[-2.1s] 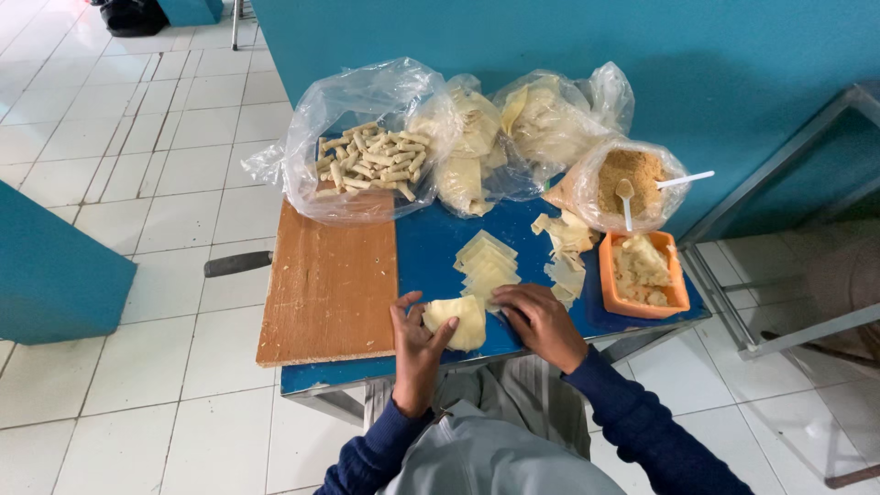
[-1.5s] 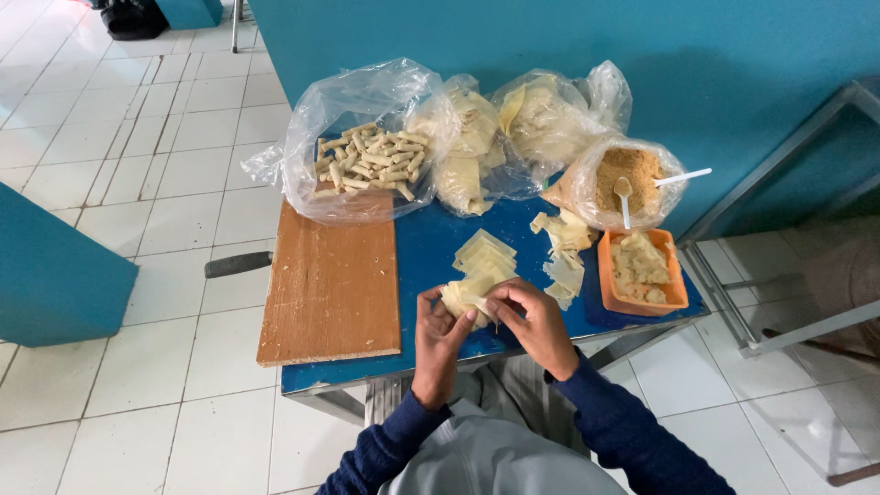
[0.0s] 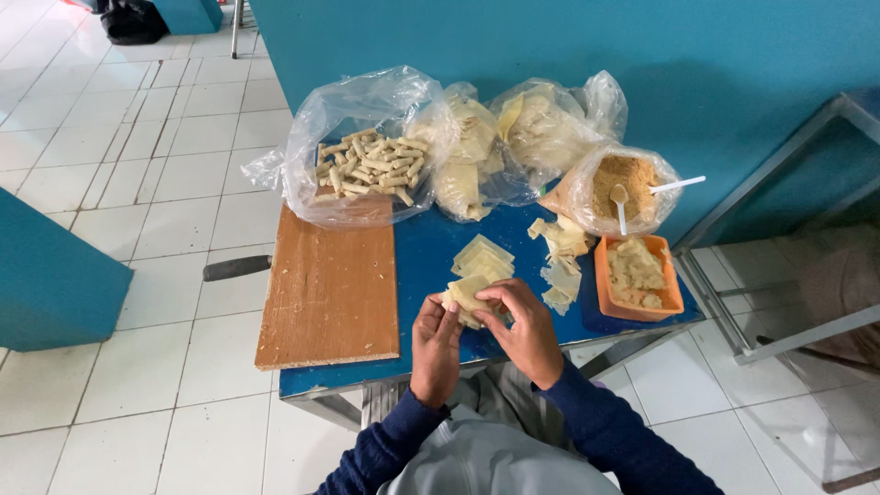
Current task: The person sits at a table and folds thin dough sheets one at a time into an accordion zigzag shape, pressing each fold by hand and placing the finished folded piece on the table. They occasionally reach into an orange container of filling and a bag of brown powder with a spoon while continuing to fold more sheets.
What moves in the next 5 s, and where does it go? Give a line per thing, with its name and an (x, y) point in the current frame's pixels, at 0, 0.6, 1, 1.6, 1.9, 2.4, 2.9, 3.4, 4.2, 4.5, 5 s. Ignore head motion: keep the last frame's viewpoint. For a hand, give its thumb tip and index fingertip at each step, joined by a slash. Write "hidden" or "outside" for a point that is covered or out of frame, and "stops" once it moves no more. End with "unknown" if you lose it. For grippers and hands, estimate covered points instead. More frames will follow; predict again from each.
stack of thin dough sheets: (465, 298) (454, 305) (439, 296) (464, 298) (463, 304) (466, 310) (463, 311) (473, 308) (450, 309) (438, 303) (456, 306)
thin square dough sheet: (470, 289) (505, 286) (490, 302) hidden hidden hidden hidden (500, 300) hidden hidden hidden
torn dough scrap: hidden hidden hidden hidden hidden (496, 300) (513, 293) (559, 274) hidden hidden hidden
thin square dough sheet: hidden hidden hidden hidden hidden hidden hidden hidden (506, 298) (488, 312) (495, 318)
left hand: (452, 303)/(457, 297) (445, 309)/(439, 301) (434, 306)/(427, 298) (454, 303)/(455, 295) (474, 310)/(462, 296) (466, 311)/(463, 297) (467, 315)/(463, 299) (478, 311)/(472, 297) (452, 309)/(445, 294) (438, 306)/(430, 290) (451, 309)/(453, 292)
right hand: (475, 313)/(480, 294) (528, 274)/(525, 274) (503, 328)/(496, 315) (478, 308)/(481, 297) (487, 307)/(485, 306) (521, 291)/(511, 288) (526, 293)/(518, 279) (574, 276)/(563, 261) (532, 282)/(529, 281) (503, 325)/(493, 313) (491, 331)/(493, 310)

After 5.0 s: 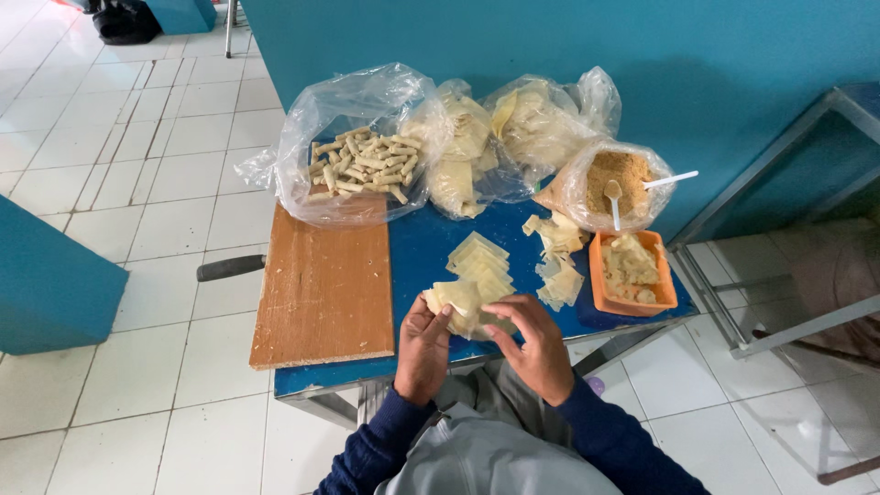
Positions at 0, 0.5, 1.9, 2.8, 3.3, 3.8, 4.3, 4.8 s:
stack of thin dough sheets: (452, 304) (461, 309) (436, 304) (370, 303) stops
thin dough sheet with ragged edge: hidden (472, 300) (489, 326) (489, 326) (493, 329) (489, 319) (486, 330) (487, 338)
left hand: (447, 306)/(449, 290) (455, 307)/(456, 297) (428, 303)/(427, 297) (364, 302)/(343, 270) (470, 321)/(465, 298) (482, 325)/(483, 319) (484, 331)/(470, 310) (481, 341)/(469, 316)
right hand: (488, 328)/(489, 307) (487, 302)/(481, 302) (566, 278)/(560, 276) (571, 290)/(556, 272) (531, 310)/(529, 300) (497, 330)/(490, 303) (506, 336)/(495, 302) (505, 334)/(501, 303)

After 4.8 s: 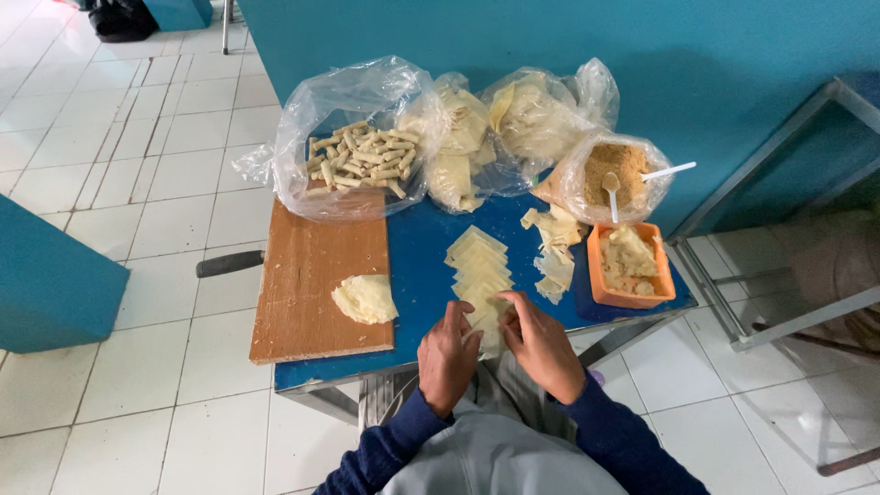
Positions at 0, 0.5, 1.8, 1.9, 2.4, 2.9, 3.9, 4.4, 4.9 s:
left hand: (480, 334)/(468, 310) (485, 353)/(489, 327) (477, 355)/(485, 329) (476, 356)/(484, 330) (476, 360)/(483, 335) (476, 349)/(475, 321) (494, 353)/(477, 327) (492, 349)/(473, 308) (487, 318)/(474, 283)
right hand: (504, 328)/(499, 297) (504, 325)/(498, 295) (584, 310)/(605, 287) (582, 307)/(603, 284) (593, 304)/(609, 267) (522, 326)/(486, 309) (526, 310)/(483, 284) (520, 294)/(476, 271) (525, 288)/(495, 267)

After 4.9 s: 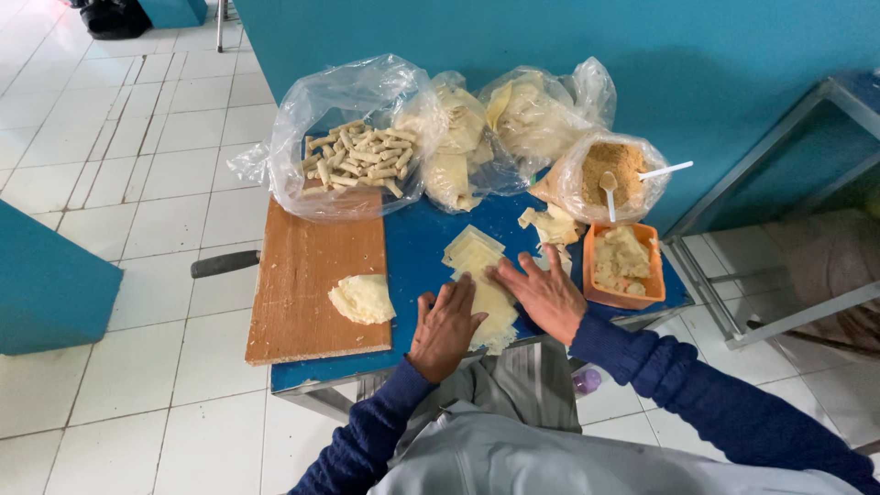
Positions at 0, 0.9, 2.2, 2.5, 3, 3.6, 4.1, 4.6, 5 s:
left hand: (485, 318)/(471, 282) (483, 308)/(470, 275) (479, 306)/(468, 276) (481, 297)/(468, 280) stops
right hand: (523, 287)/(493, 266) (523, 282)/(484, 256) (526, 282)/(494, 262) (515, 275)/(475, 252) (517, 252)/(480, 232) (505, 244)/(481, 224) (603, 296)/(609, 274) (569, 299)/(569, 268) (496, 240)/(463, 218)

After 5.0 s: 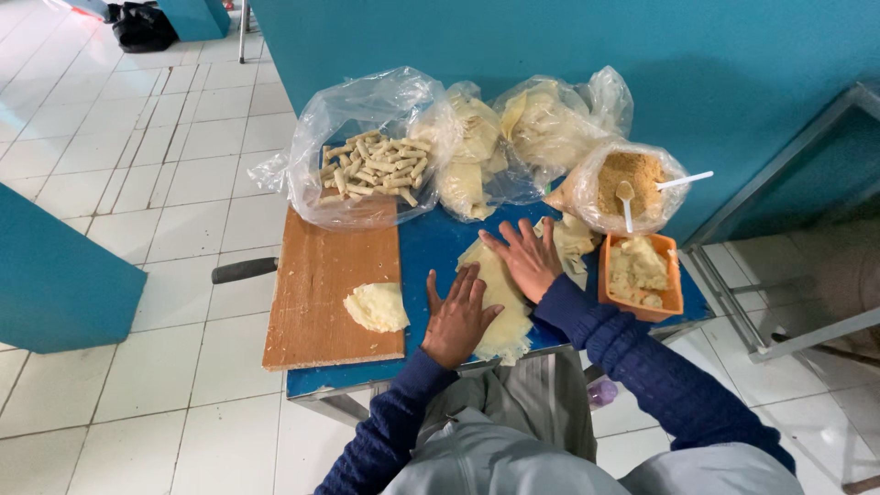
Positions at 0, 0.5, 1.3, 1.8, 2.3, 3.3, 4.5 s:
small white plastic spoon: (626, 205) (626, 205) (626, 205) (626, 205) (621, 203) (627, 207) (516, 338)
left hand: (500, 305)/(480, 284) (500, 305)/(481, 286) (502, 306)/(481, 284) (498, 301)/(480, 282) (494, 301)/(479, 285) (482, 324)/(468, 306) (476, 343)/(472, 345)
right hand: (510, 248)/(477, 226) (528, 256)/(487, 232) (525, 250)/(482, 229) (568, 238)/(545, 224) (621, 227)/(631, 207) (649, 223)/(645, 212) (563, 360)/(538, 334)

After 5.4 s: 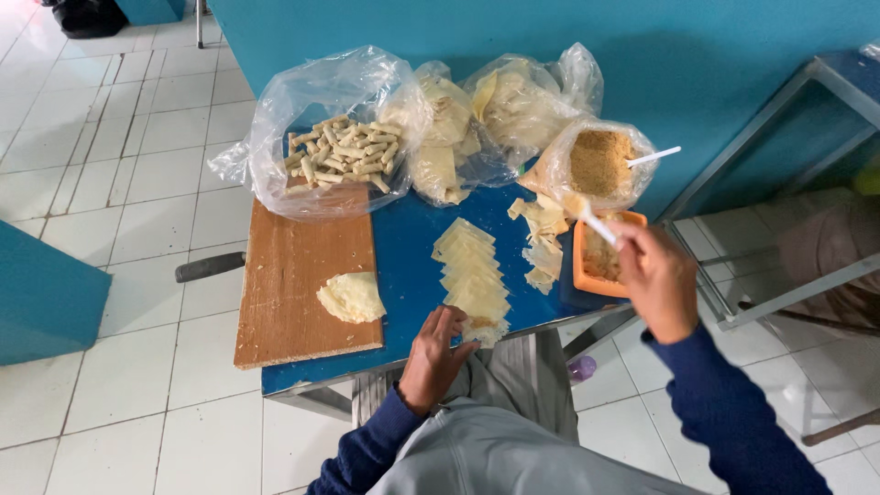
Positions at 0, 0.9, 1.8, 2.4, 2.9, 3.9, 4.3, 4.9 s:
small white plastic spoon: (590, 219) (595, 186) stops
thin dough sheet with ragged edge: (483, 329) (481, 331) (479, 323) (479, 318) (478, 316) stops
left hand: (475, 348)/(463, 321) (472, 346)/(465, 322) (468, 336)/(471, 323) (472, 343)/(475, 319) (469, 309)/(466, 309) (470, 311)/(466, 310) (469, 315)/(469, 309) (474, 340)/(469, 310)
right hand: (623, 244)/(615, 227) (511, 341)/(506, 322) (495, 318)/(489, 307) (501, 323)/(483, 314) (485, 313)/(485, 300) (482, 312)/(480, 306) (484, 316)/(480, 306) (493, 308)/(469, 277)

